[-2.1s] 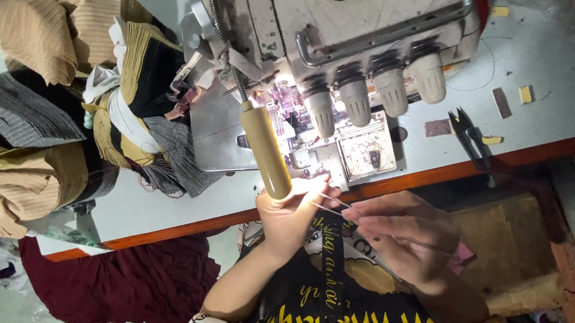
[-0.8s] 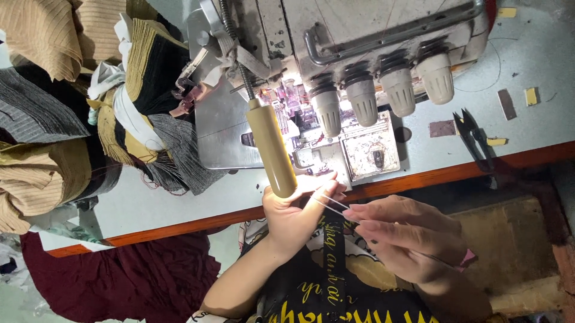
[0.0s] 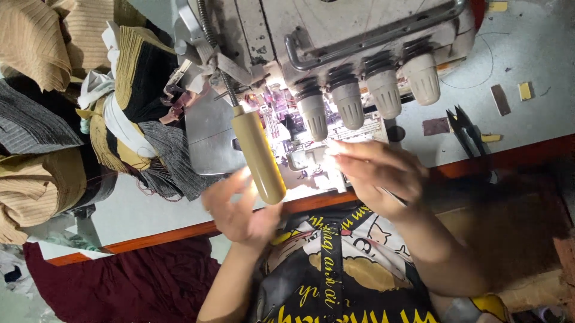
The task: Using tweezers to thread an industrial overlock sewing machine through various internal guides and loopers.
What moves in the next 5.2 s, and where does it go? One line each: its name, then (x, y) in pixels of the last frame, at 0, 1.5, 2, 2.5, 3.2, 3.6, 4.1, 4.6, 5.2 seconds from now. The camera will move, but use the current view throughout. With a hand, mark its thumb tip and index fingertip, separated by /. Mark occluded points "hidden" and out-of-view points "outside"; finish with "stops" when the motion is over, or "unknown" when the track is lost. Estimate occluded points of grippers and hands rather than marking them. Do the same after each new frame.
metal tweezers: (370, 179) (359, 160) (361, 157) (361, 162) (359, 165) (360, 166) (361, 166) (360, 165) (347, 169)
left hand: (290, 186)/(260, 186) (249, 184)/(253, 179) (251, 186)/(255, 180) (254, 188)/(258, 182) (255, 190)/(258, 182) (254, 190)/(258, 184) (255, 192)/(258, 186) (253, 191)/(258, 186) (257, 188)/(259, 184)
right hand: (349, 165)/(340, 168) (335, 139)/(327, 140) (336, 135)/(328, 138) (335, 140)/(326, 141) (339, 140)/(330, 142) (338, 140)/(328, 142) (338, 143)/(332, 144) (340, 142)/(332, 143) (333, 145)/(325, 143)

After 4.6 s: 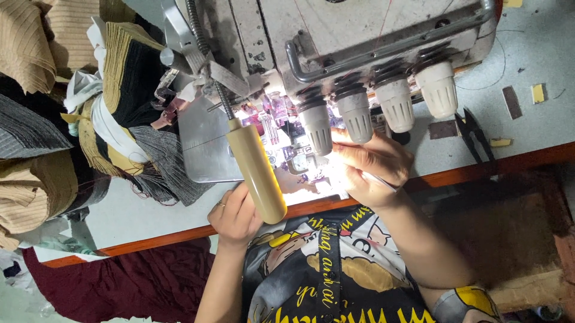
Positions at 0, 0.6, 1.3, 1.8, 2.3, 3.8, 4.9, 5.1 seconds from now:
metal tweezers: (365, 173) (351, 177) (363, 174) (363, 172) (366, 175) (381, 167) (379, 150) (379, 149)
left hand: (251, 196)/(257, 190) (255, 194)/(258, 189) (259, 197)/(260, 191) (262, 195)/(259, 192) (261, 194)/(260, 190) (246, 189)/(231, 177) (240, 170)/(226, 160) (237, 165)/(228, 161)
right hand: (343, 148)/(335, 149) (336, 152)/(327, 149) (339, 152)/(332, 153) (340, 149)/(331, 150) (342, 149)/(332, 152) (355, 146)/(342, 155) (346, 134)/(344, 139) (343, 133)/(341, 138)

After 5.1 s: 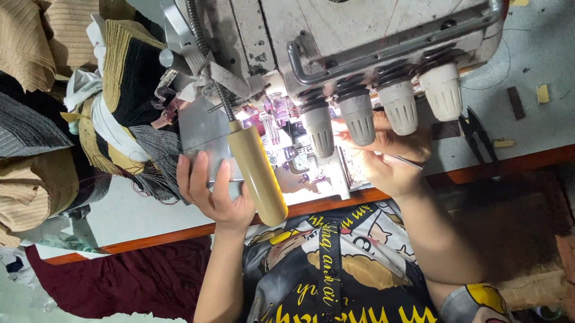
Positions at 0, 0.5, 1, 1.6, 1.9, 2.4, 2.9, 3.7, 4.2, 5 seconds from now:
metal tweezers: (382, 153) (380, 152) (376, 157) (376, 160) (376, 160) (377, 161) (377, 161) (378, 162) (374, 168) (369, 173)
left hand: (239, 167)/(230, 163) (239, 161)/(232, 161) (243, 162)/(230, 161) (245, 162)/(231, 162) (244, 162)/(230, 161) (245, 161)/(232, 161) (242, 161)/(233, 161) (257, 164)/(230, 163) (247, 164)/(229, 162) (243, 172)/(230, 163)
right hand: (346, 136)/(343, 141) (346, 136)/(342, 140) (350, 138)/(343, 144) (347, 141)/(343, 145) (345, 142)/(342, 143) (348, 145)/(346, 148) (343, 143)/(339, 145) (352, 143)/(345, 148) (342, 143)/(338, 149) (350, 150)/(342, 158)

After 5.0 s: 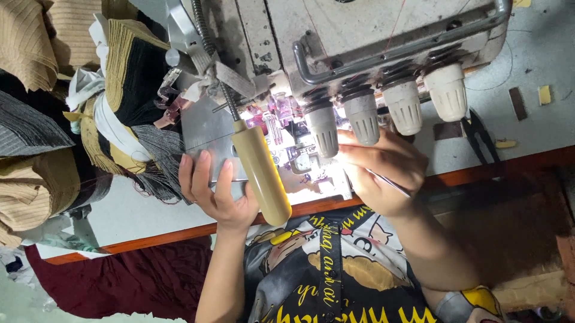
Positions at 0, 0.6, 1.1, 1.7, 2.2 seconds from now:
metal tweezers: (371, 173) (363, 166) (369, 184) (383, 177) (401, 197)
left hand: (244, 171)/(232, 163) (244, 171)/(231, 162) (248, 173)/(231, 163) (309, 188)/(308, 172) (307, 216)/(306, 216)
right hand: (352, 150)/(343, 158) (346, 148)/(338, 150) (346, 161)/(336, 165) (363, 175)/(359, 175) (377, 198)/(371, 201)

